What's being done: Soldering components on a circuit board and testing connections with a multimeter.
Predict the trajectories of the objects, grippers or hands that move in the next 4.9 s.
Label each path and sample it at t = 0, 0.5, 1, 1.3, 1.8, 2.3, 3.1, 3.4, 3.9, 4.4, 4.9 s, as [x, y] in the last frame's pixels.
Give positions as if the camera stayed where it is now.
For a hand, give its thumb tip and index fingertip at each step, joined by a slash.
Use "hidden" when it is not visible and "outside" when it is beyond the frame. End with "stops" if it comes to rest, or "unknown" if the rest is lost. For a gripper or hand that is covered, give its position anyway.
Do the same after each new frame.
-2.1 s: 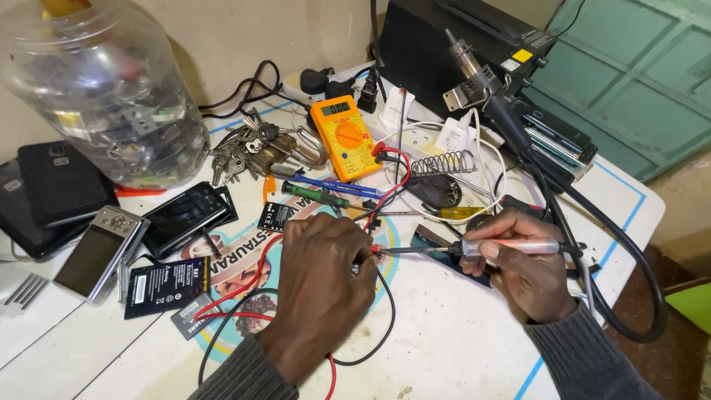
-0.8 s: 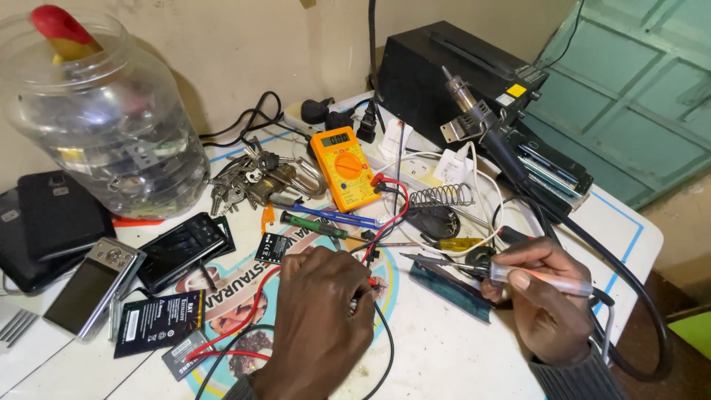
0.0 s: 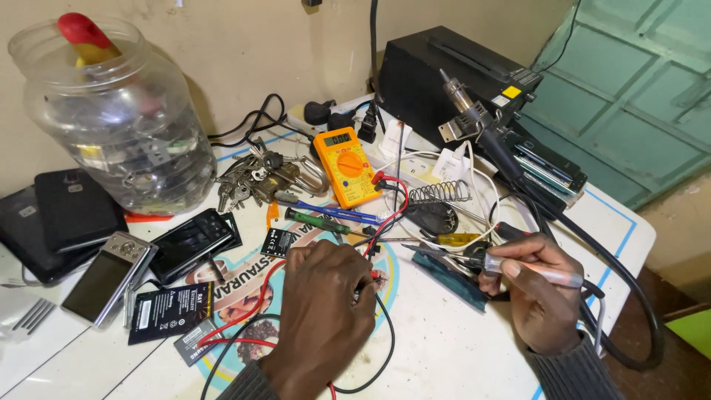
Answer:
soldering iron with clear handle: [511, 267] [510, 276] [512, 276] [511, 275] [510, 272] [488, 275] [470, 285] [388, 348] [409, 298] [423, 290] [422, 286]
white solder wire spool: hidden hidden hidden [333, 307] [340, 358] [375, 335] [424, 302] [432, 304] stops
small circuit board with thin wires: hidden hidden hidden hidden hidden hidden [328, 249] [332, 260] [362, 291] [377, 299] [376, 294]
left hand: [368, 286]/[367, 293] [368, 289]/[367, 295] [370, 279]/[372, 280] [354, 329]/[358, 282] [358, 321]/[368, 298] [362, 315]/[363, 326] [314, 246]/[321, 247] [324, 252]/[320, 260] [353, 285]/[358, 292] [366, 290]/[370, 294] [372, 305]/[371, 312]
right hand: [509, 264]/[497, 253] [508, 274]/[492, 261] [510, 271]/[494, 261] [507, 272]/[494, 261] [507, 269]/[493, 257] [474, 280]/[466, 247] [407, 341]/[432, 277] [356, 377]/[356, 346] [381, 311]/[379, 285] [395, 309]/[402, 281] [394, 310]/[395, 276]

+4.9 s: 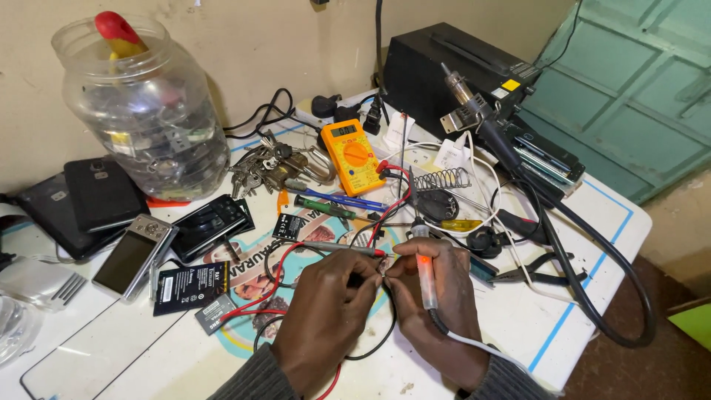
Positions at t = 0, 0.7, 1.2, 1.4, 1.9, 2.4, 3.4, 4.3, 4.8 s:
soldering iron with clear handle: [424, 261] [476, 267] [475, 261] [470, 261] [470, 263] [469, 266] [468, 267] [469, 264] [536, 255]
left hand: [378, 279]/[377, 286] [374, 278]/[373, 289] [358, 267]/[357, 277] [356, 270]/[354, 279] [359, 269]/[356, 271] [359, 271]/[356, 273] [360, 268]/[359, 271] [361, 267]/[360, 269] [361, 268]/[356, 275]
right hand: [399, 284]/[399, 252] [484, 280]/[465, 239] [478, 259]/[461, 252] [471, 257]/[455, 251] [471, 262]/[452, 249] [473, 267]/[453, 252] [470, 270]/[452, 256] [470, 269]/[451, 254] [541, 253]/[534, 249]

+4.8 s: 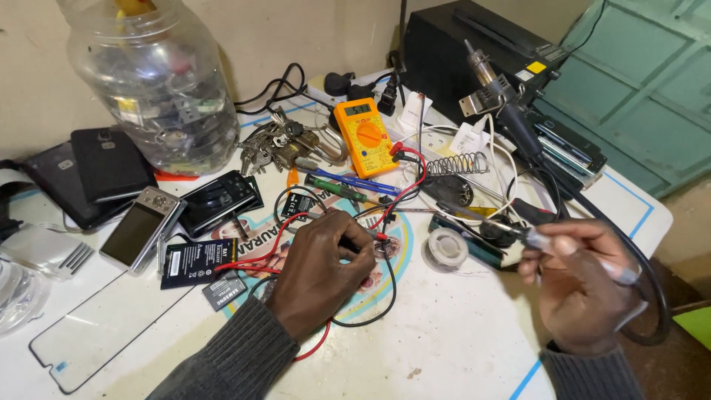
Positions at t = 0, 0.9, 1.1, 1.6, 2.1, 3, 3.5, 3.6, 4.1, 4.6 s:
soldering iron with clear handle: [555, 244] [554, 195] [563, 185] [554, 189] stops
grey multimeter probe with red lead: [372, 233] [372, 233] [372, 233] [372, 233] [372, 233] [384, 235] [365, 203] [355, 206] [344, 194] [367, 200]
grey multimeter probe with black lead: hidden hidden hidden hidden hidden hidden hidden hidden [333, 218] [348, 206]
small circuit board with thin wires: [381, 249] [380, 254] [379, 253] [381, 252] [380, 250] [387, 249] [336, 217] [334, 214] [327, 200] hidden
left hand: [370, 251]/[365, 257] [368, 253]/[362, 262] [368, 252]/[362, 261] [369, 249]/[364, 259] [368, 248]/[368, 252] [372, 239]/[383, 225] [330, 184]/[338, 168] [318, 172]/[328, 162] [307, 191]/[320, 184] [316, 189]/[328, 190]
right hand: [561, 243]/[554, 238] [531, 184]/[537, 179] [545, 176]/[550, 174] [545, 195]/[539, 186] [490, 262]/[491, 241] [452, 279]/[451, 270] [418, 152]/[414, 142] [383, 147]/[382, 127] [351, 200]/[344, 188] [379, 172]/[393, 155]

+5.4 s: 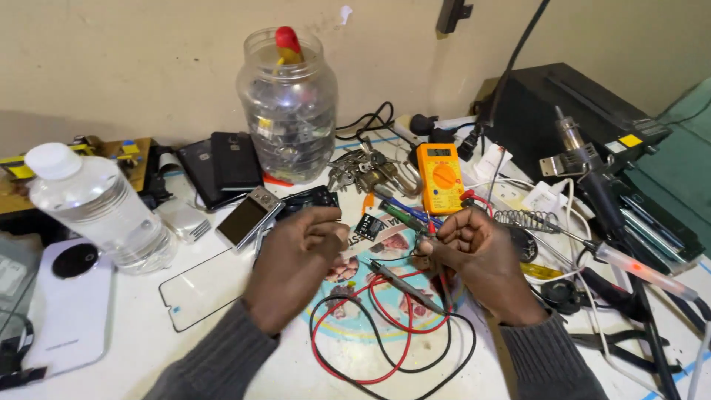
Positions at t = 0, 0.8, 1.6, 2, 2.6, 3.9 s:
grey multimeter probe with red lead: [441, 270] [426, 272] [447, 252] [467, 207] [455, 202] [450, 193]
small circuit board with thin wires: hidden hidden [391, 228] [396, 230] [403, 231] [412, 239]
left hand: [344, 236]/[342, 215] [350, 244]/[376, 231] [385, 226]/[393, 224] [386, 235]/[395, 229] [387, 235]/[398, 228] [378, 269]/[395, 273]
right hand: [425, 246]/[443, 236] [422, 252]/[424, 241] [433, 249]/[432, 220] [437, 213]/[427, 205] [434, 211]/[428, 210] [426, 206]/[425, 214]

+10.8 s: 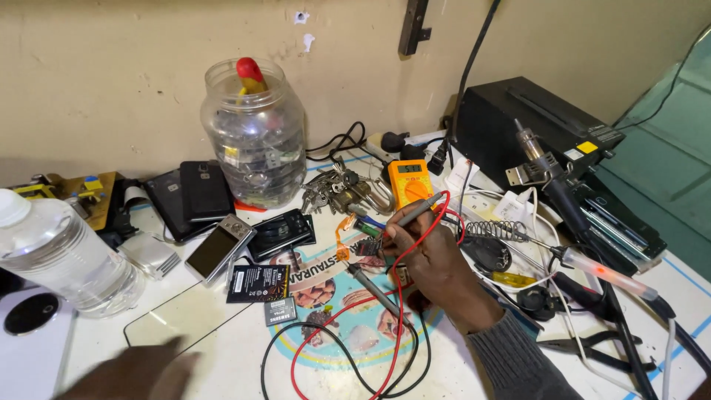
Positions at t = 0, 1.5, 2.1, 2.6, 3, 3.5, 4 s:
grey multimeter probe with black lead: [374, 290] [368, 269] [338, 220] [340, 221] [340, 216] [344, 218] [346, 219]
left hand: [226, 373]/[222, 331] [355, 268]/[375, 245] [370, 224]/[382, 241] [370, 226]/[376, 227] [369, 225]/[374, 247] stops
right hand: [390, 229]/[388, 229] [395, 228]/[394, 232] [397, 225]/[395, 227] [404, 223]/[400, 221] [397, 222]/[393, 226] stops

